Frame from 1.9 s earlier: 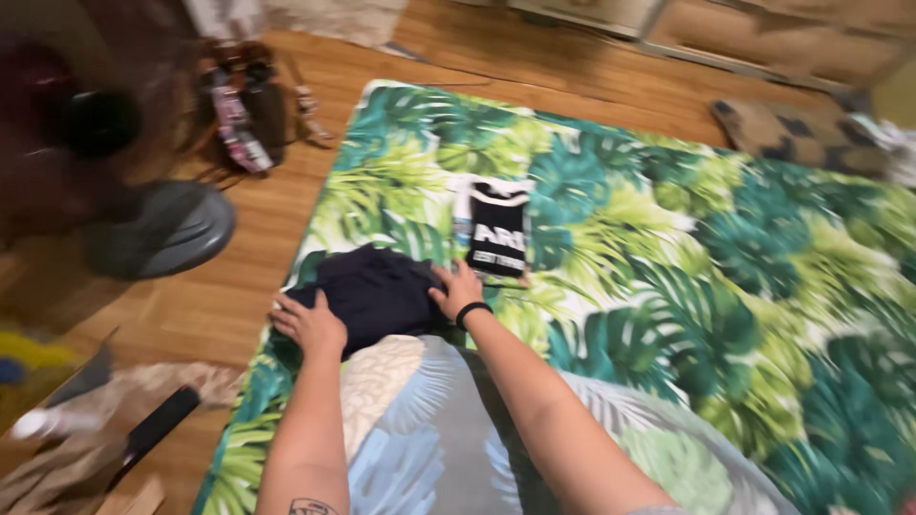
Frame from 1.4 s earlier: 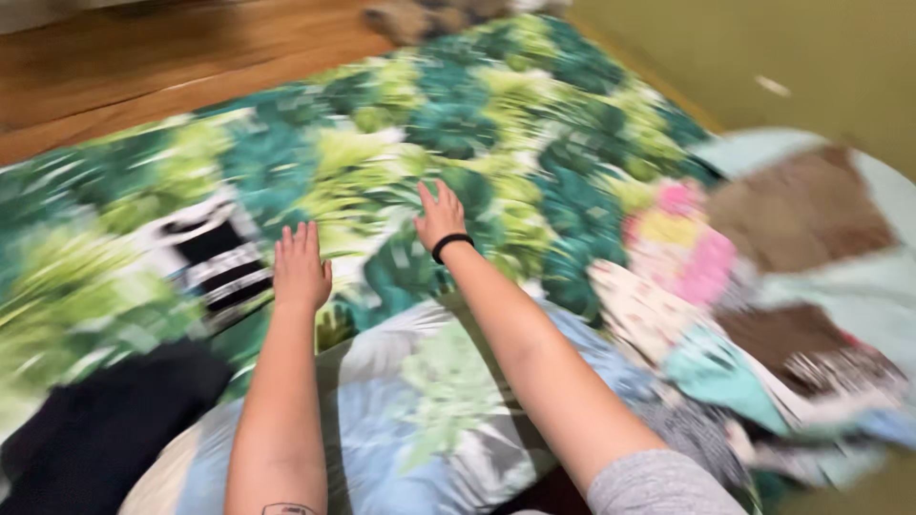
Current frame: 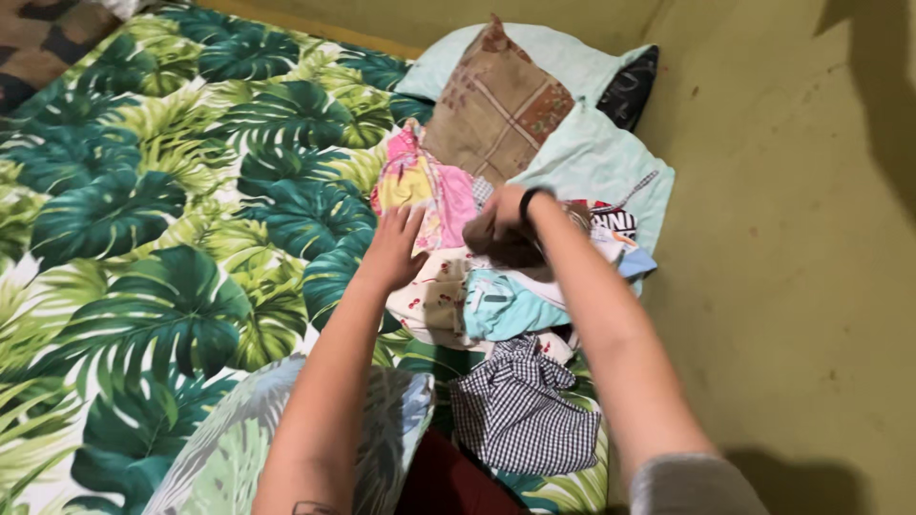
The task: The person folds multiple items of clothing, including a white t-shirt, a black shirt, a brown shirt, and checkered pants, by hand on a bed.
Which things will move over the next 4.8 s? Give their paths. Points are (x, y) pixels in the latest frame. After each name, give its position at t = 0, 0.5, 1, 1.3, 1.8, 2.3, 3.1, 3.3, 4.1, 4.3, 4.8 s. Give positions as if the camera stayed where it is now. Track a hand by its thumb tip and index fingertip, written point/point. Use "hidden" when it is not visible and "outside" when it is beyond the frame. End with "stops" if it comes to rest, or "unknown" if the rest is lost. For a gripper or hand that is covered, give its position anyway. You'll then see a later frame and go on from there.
brown t-shirt with white lettering: (512, 236) (161, 283) outside outside outside outside outside outside outside outside outside
left hand: (427, 256)/(422, 209) (233, 169)/(214, 126) outside outside outside outside/(50, 500) outside outside outside outside outside
right hand: (502, 238)/(490, 222) (252, 104)/(222, 82) (112, 330)/(102, 317) (87, 287)/(86, 282) (40, 308)/(28, 295) (209, 403)/(173, 406) (95, 282)/(103, 278) (63, 251)/(71, 250) (31, 285)/outside (20, 277)/outside outside

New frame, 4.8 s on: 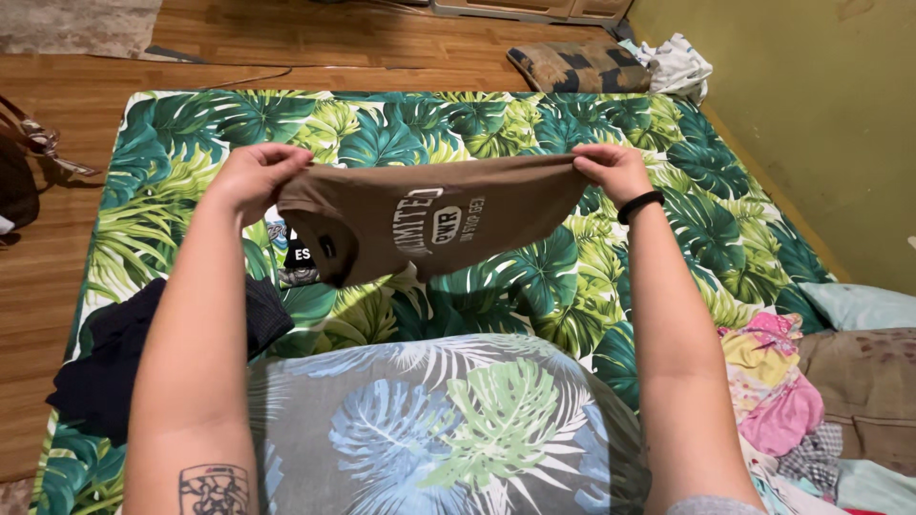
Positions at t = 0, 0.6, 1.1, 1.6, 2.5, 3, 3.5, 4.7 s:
brown t-shirt with white lettering: (432, 217) (427, 252) (424, 215) (426, 213) (426, 254) (424, 240) (416, 257) (416, 270)
left hand: (307, 161)/(309, 154) (285, 236)/(288, 219) (304, 138)/(308, 130) (326, 246)/(339, 241) (369, 276)/(356, 249) (363, 289)/(368, 289) (358, 207)/(354, 202) (361, 278)/(363, 278)
right hand: (579, 163)/(577, 151) (578, 223)/(585, 217) (541, 166)/(541, 159) (541, 232)/(540, 225) (404, 273)/(413, 256) (423, 281)/(414, 274) (463, 220)/(458, 208) (495, 270)/(489, 266)

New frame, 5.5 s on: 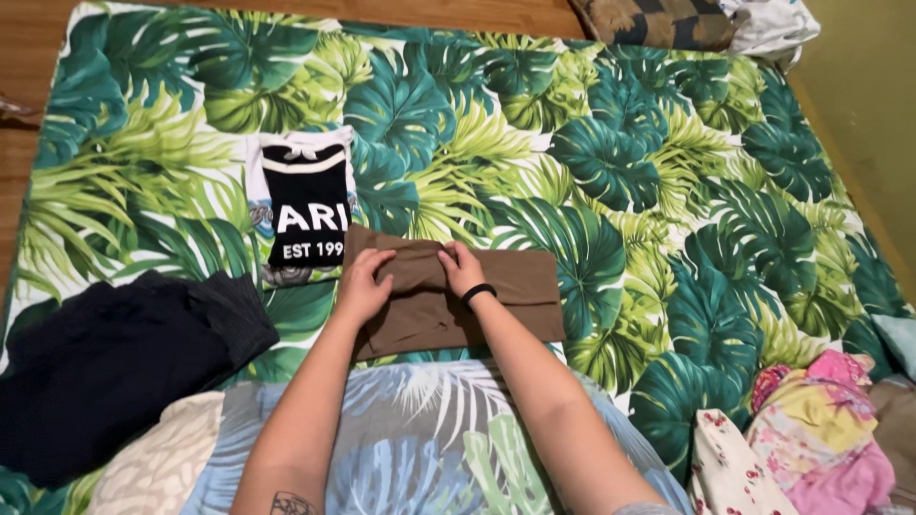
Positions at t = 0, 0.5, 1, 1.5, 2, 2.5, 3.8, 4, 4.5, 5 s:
brown t-shirt with white lettering: (447, 298) (449, 295) (445, 301) (405, 287) (401, 283) (409, 255) (423, 296) (429, 285) (421, 296) (429, 290)
left hand: (389, 277)/(390, 255) (412, 299)/(402, 259) (418, 310)/(407, 281) (366, 272)/(358, 270) (371, 301)/(343, 290) (346, 259)/(346, 262) (436, 335)/(431, 294) (434, 350)/(434, 324) (397, 305)/(365, 291) (401, 306)/(395, 260)
right hand: (440, 253)/(446, 247) (535, 269)/(568, 261) (521, 266)/(543, 254) (360, 295)/(362, 279) (398, 348)/(385, 301) (456, 251)/(439, 250) (429, 274)/(420, 251) (396, 310)/(370, 297) (455, 265)/(483, 256) (467, 282)/(478, 253)

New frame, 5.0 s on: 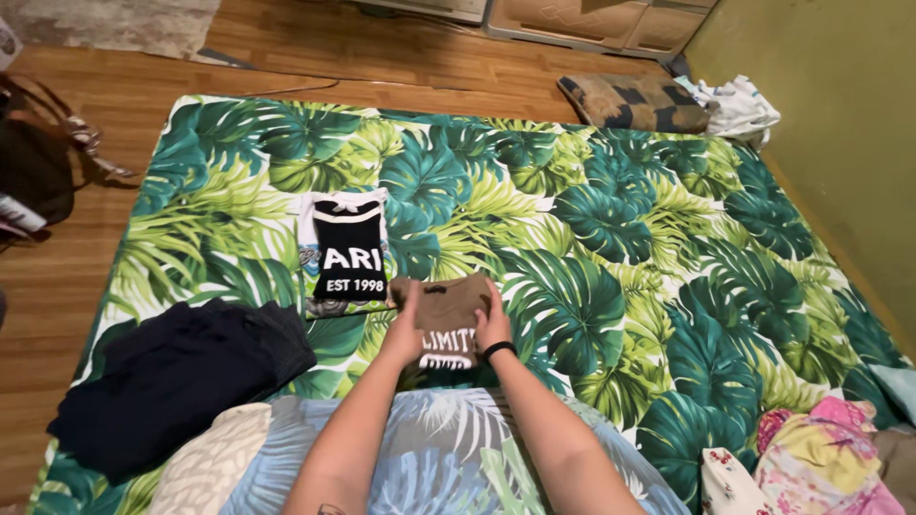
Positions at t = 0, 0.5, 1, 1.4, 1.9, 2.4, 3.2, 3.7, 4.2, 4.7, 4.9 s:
brown t-shirt with white lettering: (444, 322) (368, 241) (334, 248) (331, 279) stops
black-and-white checkered pants: hidden hidden hidden hidden outside outside outside outside outside (879, 376) (709, 346)
left hand: (418, 332)/(415, 290) (334, 259)/(330, 224) (311, 269)/(296, 237) (333, 263)/(315, 231) (478, 276)/(476, 236) (661, 332)/(678, 291) outside outside/(874, 491) (851, 508)/(877, 479) (813, 373)/(824, 321) (694, 300)/(695, 249)
right hand: (478, 311)/(488, 285) (403, 256)/(403, 223) (372, 259)/(369, 230) (398, 262)/(408, 231) (521, 274)/(546, 246) (735, 337)/(781, 316) outside outside outside (897, 348)/(915, 336) (724, 296)/(737, 287)

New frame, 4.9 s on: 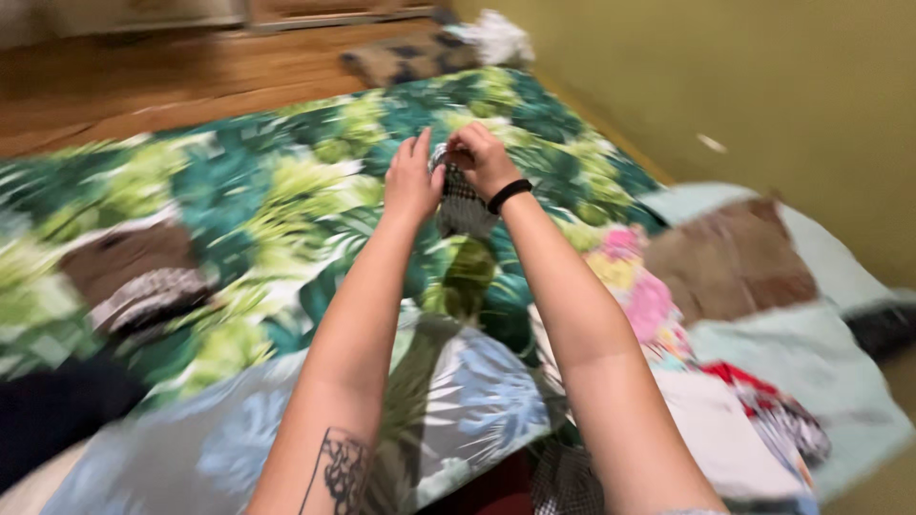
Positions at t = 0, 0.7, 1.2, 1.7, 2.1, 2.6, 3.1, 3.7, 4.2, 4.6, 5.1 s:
black-and-white checkered pants: (462, 197) (288, 249) (291, 310) (303, 263) (309, 294) (319, 243) (270, 267) (294, 306) (327, 282) (290, 269) (311, 273)
left hand: (442, 168)/(425, 130) (203, 267)/(197, 253) (264, 250)/(260, 247) (357, 279)/(352, 299) (251, 246)/(259, 244) (291, 296)/(303, 344) (208, 286)/(221, 278) (242, 246)/(252, 248) (375, 299)/(382, 299) (219, 252)/(198, 235) (241, 210)/(278, 212)
right hand: (454, 157)/(453, 145) (335, 219)/(317, 209) (262, 263)/(265, 286) (287, 241)/(263, 255) (267, 255)/(246, 269) (283, 187)/(252, 202) (327, 222)/(324, 221) (369, 241)/(370, 236) (276, 264)/(262, 264) (335, 240)/(333, 245) (279, 238)/(296, 221)

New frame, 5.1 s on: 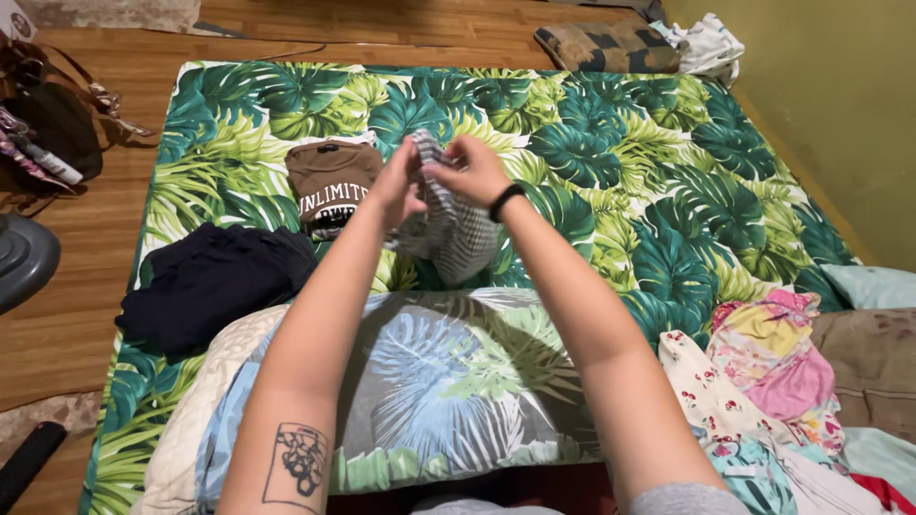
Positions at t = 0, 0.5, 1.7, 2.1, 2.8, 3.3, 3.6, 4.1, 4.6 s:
black-and-white checkered pants: (451, 215) (443, 208) (447, 209) (451, 203) (443, 203) (455, 218) (465, 191) (457, 187) (442, 229)
left hand: (409, 139)/(437, 148) (388, 219)/(375, 209) (361, 168)/(355, 165) (358, 165)/(345, 158) (356, 172)/(336, 170) (406, 133)/(416, 140) (431, 130)/(425, 119) (422, 170)/(421, 154) (416, 160)/(415, 157)
right hand: (434, 174)/(452, 160) (469, 139)/(461, 140) (519, 165)/(516, 160) (515, 157)/(520, 153) (514, 153)/(515, 157) (464, 150)/(462, 142) (455, 137)/(452, 125) (483, 132)/(483, 115) (486, 169)/(482, 161)

